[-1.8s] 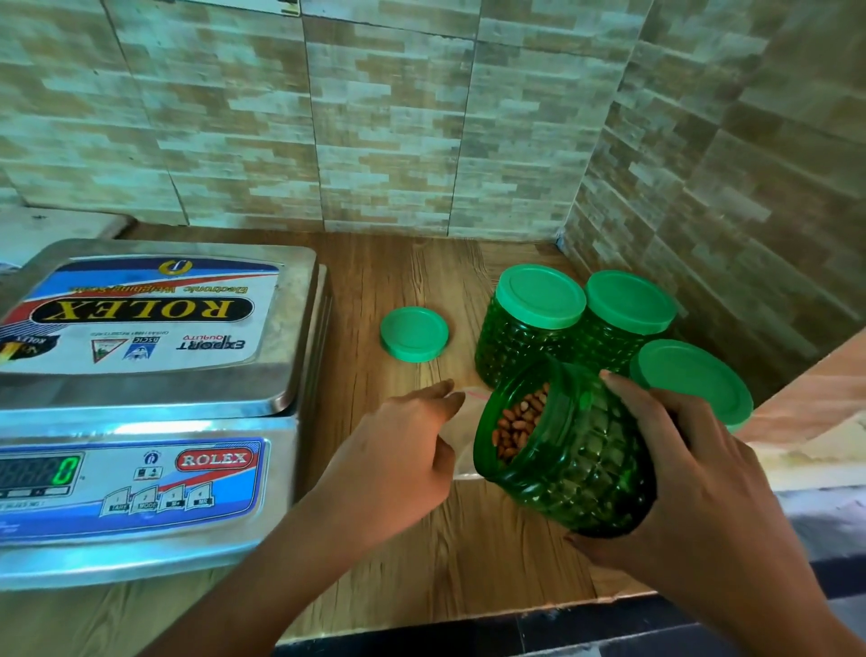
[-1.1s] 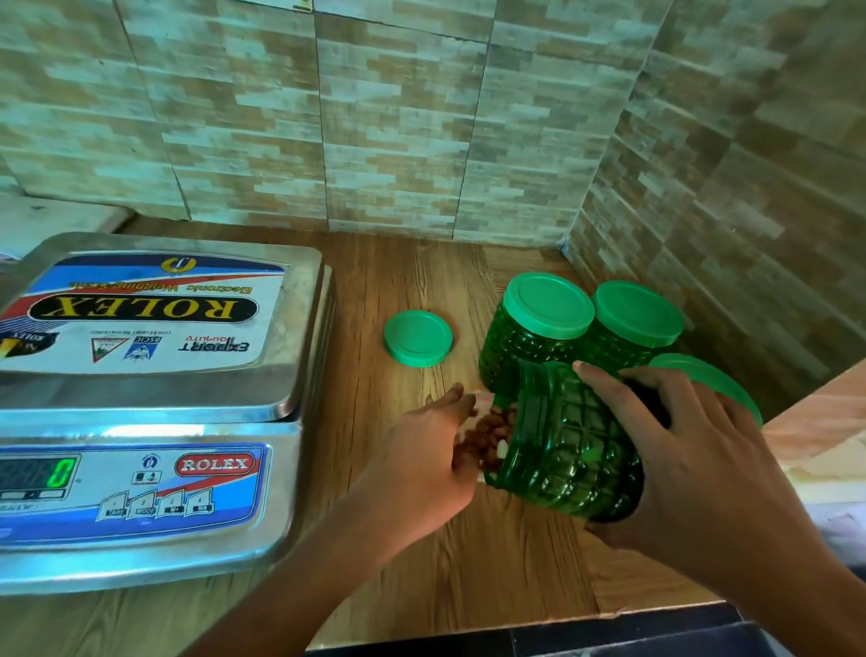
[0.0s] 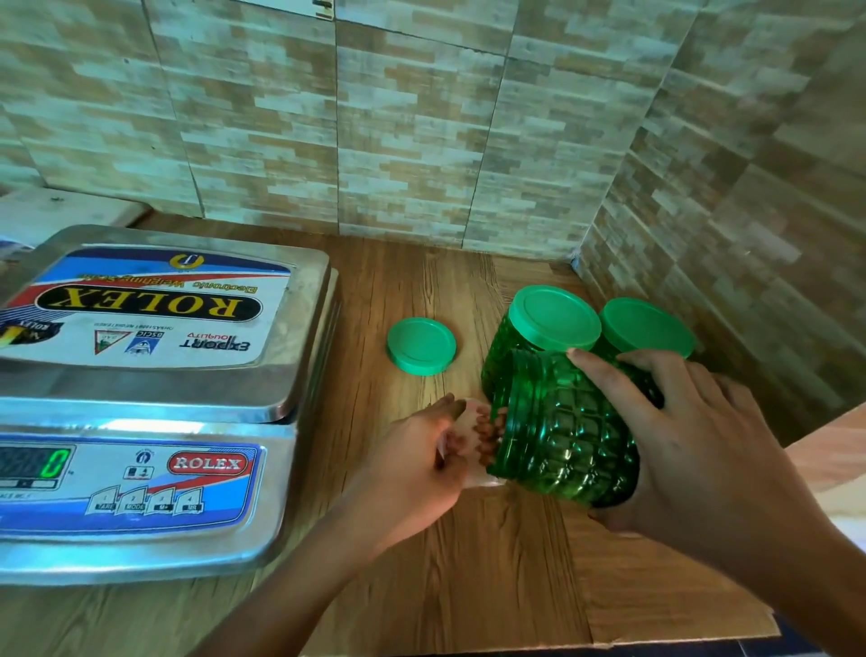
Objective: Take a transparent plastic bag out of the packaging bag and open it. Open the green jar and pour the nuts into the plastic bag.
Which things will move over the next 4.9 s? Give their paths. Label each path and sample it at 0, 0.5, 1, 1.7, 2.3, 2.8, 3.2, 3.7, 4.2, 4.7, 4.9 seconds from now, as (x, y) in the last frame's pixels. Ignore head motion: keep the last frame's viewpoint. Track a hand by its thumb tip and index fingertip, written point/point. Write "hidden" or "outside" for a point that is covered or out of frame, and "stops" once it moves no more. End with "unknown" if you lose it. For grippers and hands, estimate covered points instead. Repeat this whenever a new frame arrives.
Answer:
green plastic jar: (568, 429) (554, 462) (550, 455) (565, 442) stops
clear zip bag: (467, 450) (425, 464) (446, 464) (397, 480) (394, 504) (399, 505) (397, 505) (401, 509) (400, 513) (397, 516) (395, 522)
left hand: (474, 447)/(478, 391) (420, 423)/(434, 382) (446, 467)/(451, 420) (362, 483)/(379, 474) (332, 466)/(338, 462) (335, 465)/(341, 457) (343, 474)/(345, 460) (356, 476)/(359, 469) (372, 481)/(373, 475) (382, 477)/(385, 473) (388, 481)/(398, 471)
right hand: (597, 527)/(593, 357) (513, 549)/(592, 413) (496, 516)/(595, 441) (439, 500)/(438, 460) (449, 487)/(444, 482) (466, 478)/(463, 472) (461, 476)/(462, 479) (445, 481)/(445, 485) (429, 493)/(438, 486) (422, 489)/(423, 487) (395, 483)/(397, 477)

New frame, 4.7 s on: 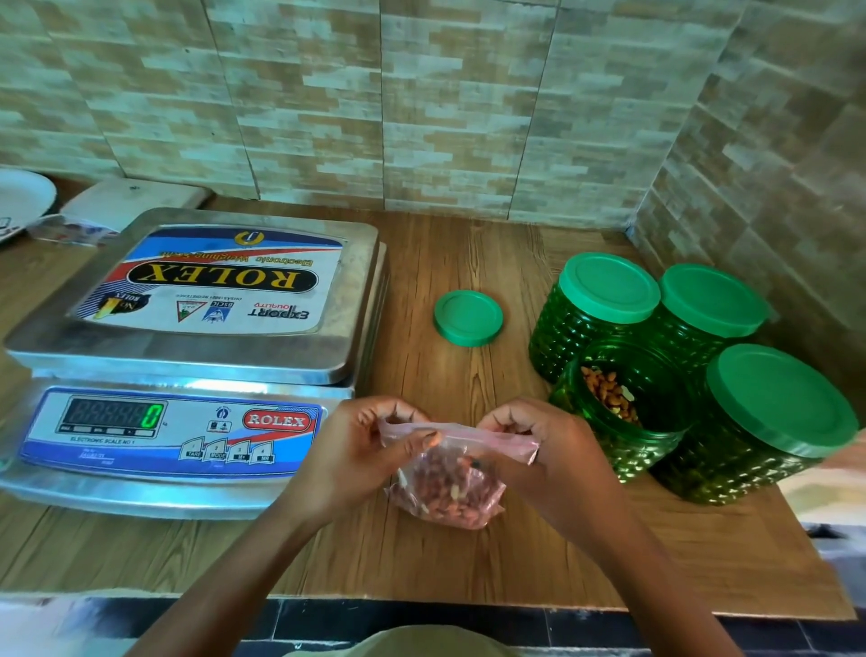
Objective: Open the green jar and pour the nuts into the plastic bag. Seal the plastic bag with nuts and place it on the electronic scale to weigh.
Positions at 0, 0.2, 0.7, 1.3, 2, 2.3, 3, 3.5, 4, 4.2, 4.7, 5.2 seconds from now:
clear zip bag: (449, 474) (447, 479) (449, 480) (448, 478) (458, 464) (444, 382) (254, 268) (215, 262) stops
left hand: (434, 436)/(437, 433) (439, 441)/(449, 432) (436, 438)/(439, 415) (388, 433)/(396, 434) (446, 507)/(430, 449) (409, 453)/(385, 359) (192, 271)/(192, 220) (116, 324)/(138, 236) (1, 366)/(0, 311) outside (19, 484)/(18, 441) (3, 488)/(11, 424)
right hand: (473, 449)/(474, 447) (447, 443)/(448, 437) (472, 449)/(474, 447) (519, 461)/(518, 462) (448, 526)/(469, 461) (412, 463)/(447, 389) (220, 255)/(256, 205) (153, 286)/(223, 237) (292, 355)/(355, 310) (384, 433)/(427, 408) (382, 480)/(409, 459) (382, 475)/(408, 442)

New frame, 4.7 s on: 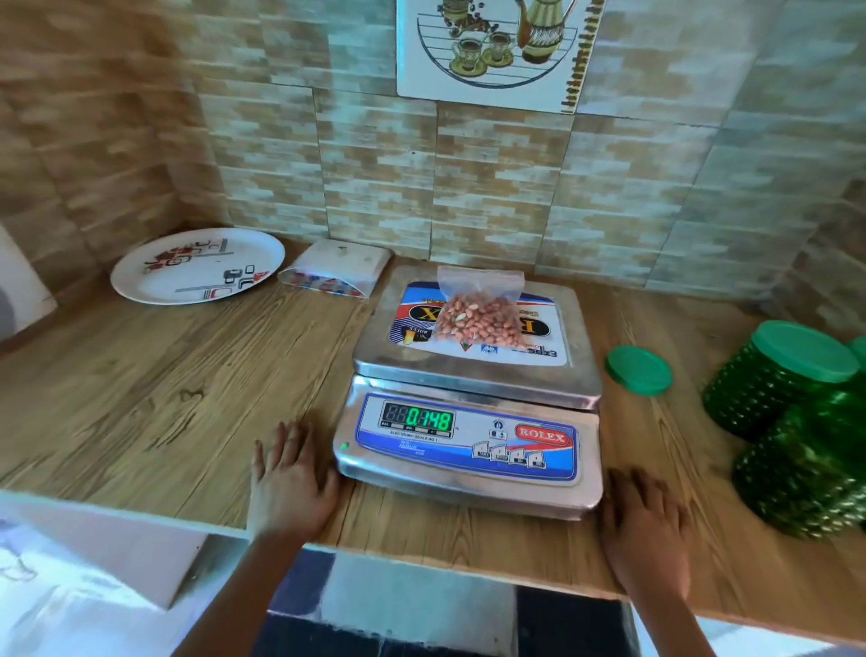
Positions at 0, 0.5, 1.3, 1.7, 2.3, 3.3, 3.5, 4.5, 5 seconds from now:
clear zip bag: (480, 310) (480, 310) (480, 310) (480, 310) (480, 310) (485, 285) (483, 287) (253, 238) (208, 220)
left hand: (331, 467)/(306, 435) (333, 467)/(307, 421) (331, 466)/(309, 428) (328, 471)/(314, 445) (350, 324)/(347, 301) (449, 250)/(468, 241) (454, 276)/(440, 221) (231, 268)/(237, 245) (190, 242)/(194, 220)
right hand: (608, 500)/(617, 487) (606, 496)/(617, 471) (604, 495)/(617, 472) (607, 505)/(616, 483) (570, 351)/(571, 329) (483, 338)/(493, 298) (476, 348)/(481, 305) (249, 274)/(261, 239) (207, 247)/(216, 223)

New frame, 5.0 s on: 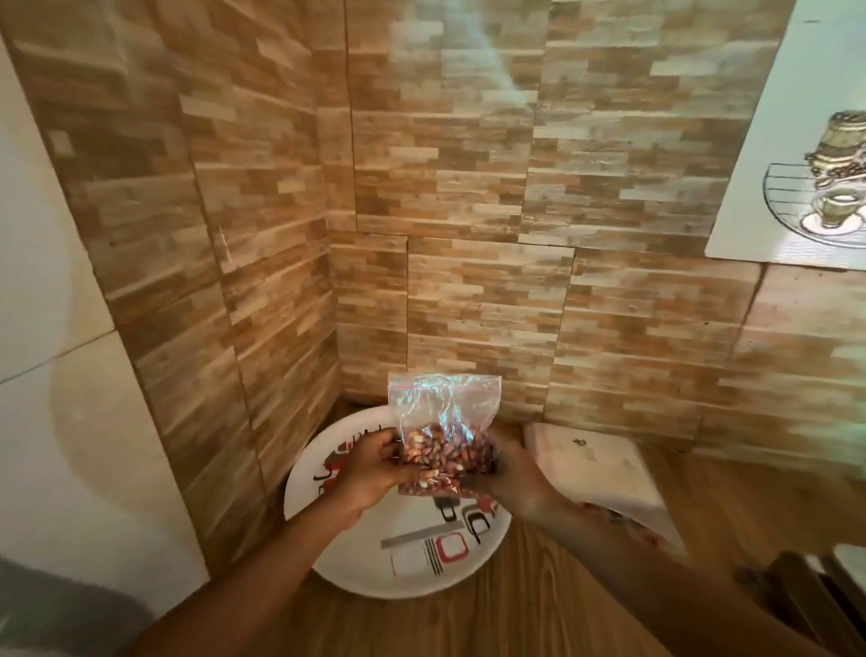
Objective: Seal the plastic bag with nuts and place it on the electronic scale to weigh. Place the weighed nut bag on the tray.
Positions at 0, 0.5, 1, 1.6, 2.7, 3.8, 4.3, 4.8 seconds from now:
clear zip bag: (444, 436) (416, 395) stops
clear zip bag: hidden hidden hidden hidden hidden (643, 521) (693, 644) outside
left hand: (425, 476)/(422, 435) (403, 414)/(397, 395) (395, 406)/(388, 390) (431, 444)/(427, 416) (549, 549)/(557, 527) (591, 500)/(600, 499) (649, 614)/(626, 598) outside
right hand: (453, 485)/(456, 439) (423, 426)/(428, 405) (425, 418)/(428, 401) (468, 449)/(467, 431) (608, 552)/(598, 528) (633, 548)/(688, 513) (786, 646)/(777, 597) outside

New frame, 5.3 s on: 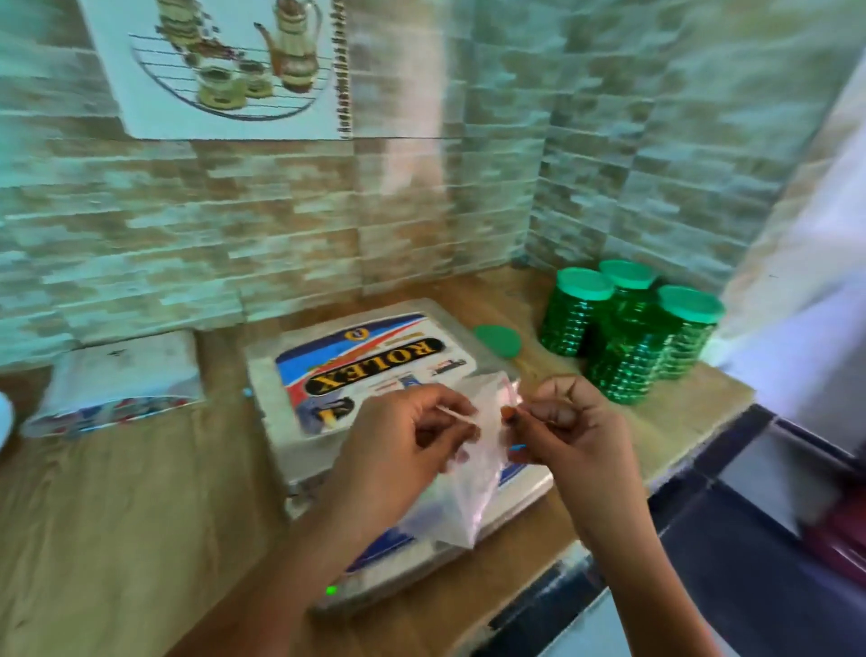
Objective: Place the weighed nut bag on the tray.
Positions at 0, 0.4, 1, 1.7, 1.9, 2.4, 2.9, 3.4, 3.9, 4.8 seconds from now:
green plastic jar: (631, 352) (631, 352) (631, 352) (631, 352) (631, 352) (631, 352) (631, 352) (631, 352) (630, 350) (624, 327)
clear zip bag: (467, 461) (580, 415) (581, 341) (589, 354) (585, 355) (560, 347) (576, 385) (577, 390) (568, 389) (603, 340)
left hand: (475, 427)/(482, 418) (566, 380)/(583, 358) (598, 387)/(607, 308) (579, 342)/(596, 316) (576, 346)/(599, 318) (537, 334)/(554, 305) (584, 339)/(586, 329) (622, 362)/(622, 345) (616, 384)/(595, 392) (592, 340)/(579, 321)
right hand: (509, 417)/(525, 409) (576, 408)/(602, 388) (609, 378)/(601, 359) (589, 361)/(570, 362) (574, 369)/(563, 373) (578, 362)/(560, 355) (601, 397)/(597, 383) (643, 372)/(670, 345) (633, 369)/(661, 311) (660, 370)/(634, 278)

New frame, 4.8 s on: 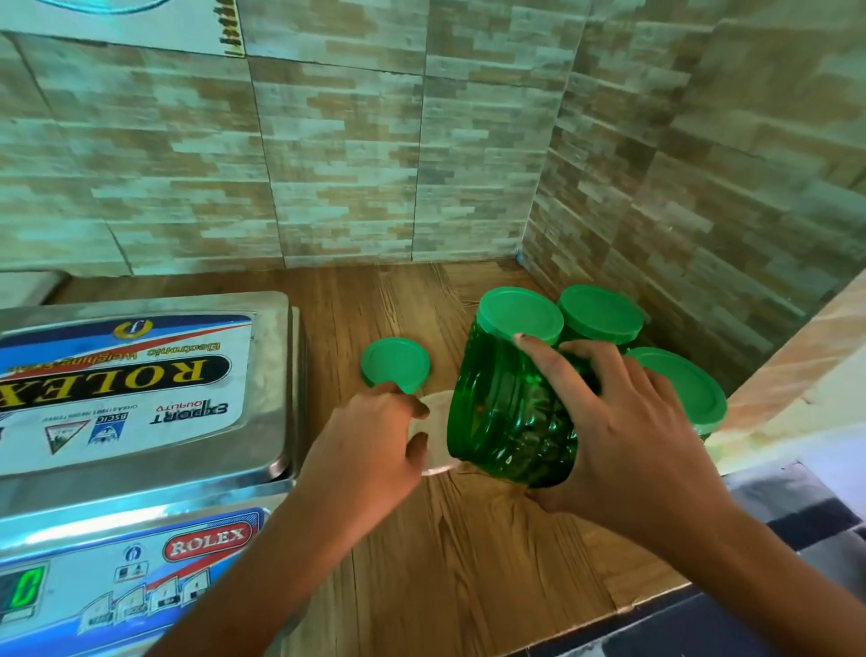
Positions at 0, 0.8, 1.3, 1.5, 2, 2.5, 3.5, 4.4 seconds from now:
green plastic jar: (521, 410) (522, 401) (521, 401) (521, 397) (518, 394) (517, 385) (535, 432) (548, 450)
clear zip bag: (433, 436) (435, 433) (434, 436) (435, 435) (433, 441) (423, 464) stops
left hand: (438, 424)/(440, 384) (460, 431)/(460, 411) (466, 435)/(458, 434) (465, 431)/(459, 433) (453, 432)/(451, 430) (440, 430)/(438, 417) (409, 425)/(413, 380) (401, 514)/(415, 492)
right hand: (525, 511)/(532, 340) (521, 476)/(502, 329) (538, 472)/(495, 332) (548, 462)/(494, 329) (552, 448)/(487, 323) (554, 433)/(480, 318) (518, 506)/(533, 347) (516, 510)/(556, 473)

